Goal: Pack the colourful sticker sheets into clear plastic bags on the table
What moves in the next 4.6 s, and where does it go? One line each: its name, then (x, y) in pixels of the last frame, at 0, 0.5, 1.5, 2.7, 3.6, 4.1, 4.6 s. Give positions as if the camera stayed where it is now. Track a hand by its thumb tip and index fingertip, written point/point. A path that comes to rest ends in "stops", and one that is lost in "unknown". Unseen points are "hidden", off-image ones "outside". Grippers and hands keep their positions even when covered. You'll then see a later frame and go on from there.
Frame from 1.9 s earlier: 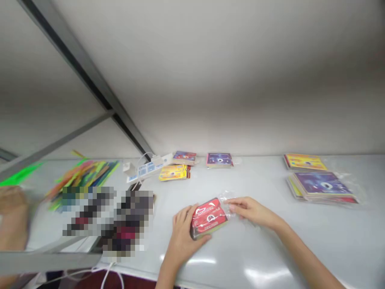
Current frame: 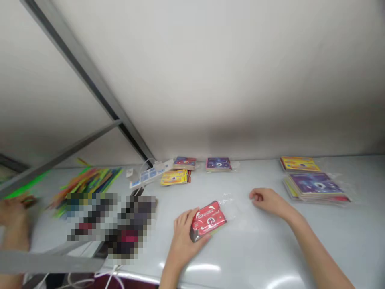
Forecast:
right hand: (256, 201)/(251, 201) (235, 200)/(231, 201) (243, 200)/(242, 201) (249, 205)/(245, 206) (252, 219)/(248, 214) (241, 209)/(240, 204) (252, 219)/(247, 211)

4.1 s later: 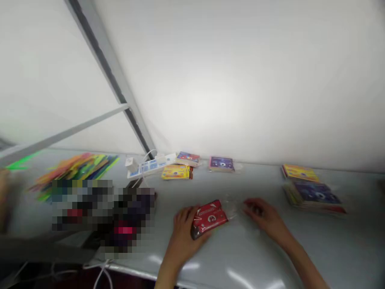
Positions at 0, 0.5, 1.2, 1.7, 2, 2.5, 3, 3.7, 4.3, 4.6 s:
right hand: (246, 210)/(244, 205) (256, 221)/(251, 213) (245, 213)/(244, 213) (252, 224)/(251, 225) (247, 231)/(244, 230) (251, 232)/(247, 231) (249, 214)/(248, 215) (250, 216)/(246, 213) (236, 207)/(231, 196) (238, 200)/(230, 193)

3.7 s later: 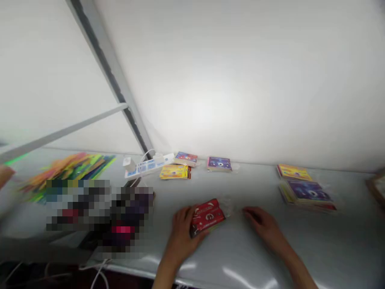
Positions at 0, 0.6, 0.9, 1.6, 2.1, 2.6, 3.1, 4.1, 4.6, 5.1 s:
right hand: (247, 214)/(243, 211) (234, 205)/(228, 195) (235, 199)/(228, 192) (236, 198)/(226, 191) (233, 198)/(225, 190) (232, 200)/(225, 191) (230, 201)/(225, 192) (228, 202)/(225, 193) stops

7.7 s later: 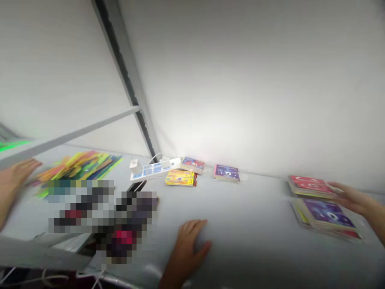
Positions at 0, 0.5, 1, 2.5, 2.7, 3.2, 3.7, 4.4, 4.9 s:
left hand: (209, 242)/(209, 223) (208, 240)/(208, 222) (207, 237)/(208, 221) (204, 235)/(205, 221) (204, 235)/(205, 221) (204, 235)/(204, 221) (204, 235)/(204, 221) (197, 220)/(197, 206) (187, 183)/(185, 174)

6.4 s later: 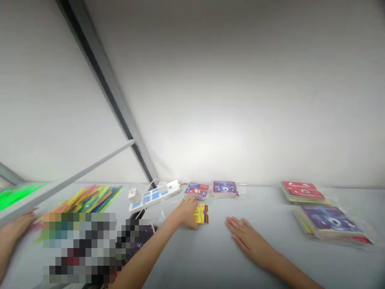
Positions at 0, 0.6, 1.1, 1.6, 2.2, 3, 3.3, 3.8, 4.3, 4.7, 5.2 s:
stack of yellow sticker sheets: hidden (217, 233) (231, 237) (232, 234) (247, 234) (262, 234) stops
clear plastic bag: hidden (192, 229) (204, 231) (199, 231) (203, 238) (206, 245) (210, 243) (205, 248) (209, 251) (214, 249) (221, 240)
yellow sticker sheet: hidden hidden hidden hidden (241, 233) (256, 224) (260, 219) (254, 228) (248, 243) (239, 247) (225, 235)
right hand: (233, 237)/(225, 223) (246, 244)/(240, 220) (257, 230)/(248, 219) (259, 225)/(250, 221) (255, 229)/(245, 223) (270, 217)/(268, 216) (274, 214)/(274, 212) (268, 219)/(264, 217) (259, 229)/(254, 222) (258, 239)/(250, 239) (270, 217)/(262, 218)

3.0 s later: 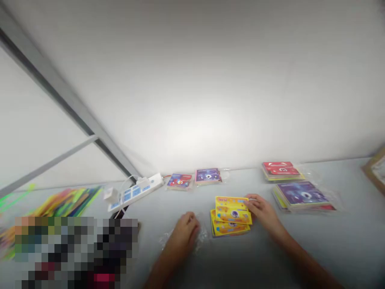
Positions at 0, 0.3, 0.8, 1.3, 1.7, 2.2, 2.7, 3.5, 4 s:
clear plastic bag: (183, 237) (188, 235) (181, 241) (183, 244) (189, 241) (194, 231) (189, 235) (187, 251) (186, 250)
yellow sticker sheet: (233, 210) (237, 204) (230, 214) (223, 229) (214, 235) (199, 226) (190, 234) (184, 254) (184, 254)
left hand: (198, 228)/(202, 229) (201, 264)/(194, 213) (193, 254)/(193, 214) (206, 261)/(204, 215) (212, 260)/(208, 216) (200, 243)/(187, 211) (197, 244)/(188, 214) (200, 277)/(198, 246) (174, 270)/(162, 250)
right hand: (245, 201)/(245, 200) (249, 198)/(250, 196) (242, 203)/(241, 202) (234, 214)/(231, 207) (231, 224)/(225, 225) (245, 201)/(240, 202) (241, 210)/(238, 203) (243, 207)/(241, 201) (242, 207)/(238, 203)

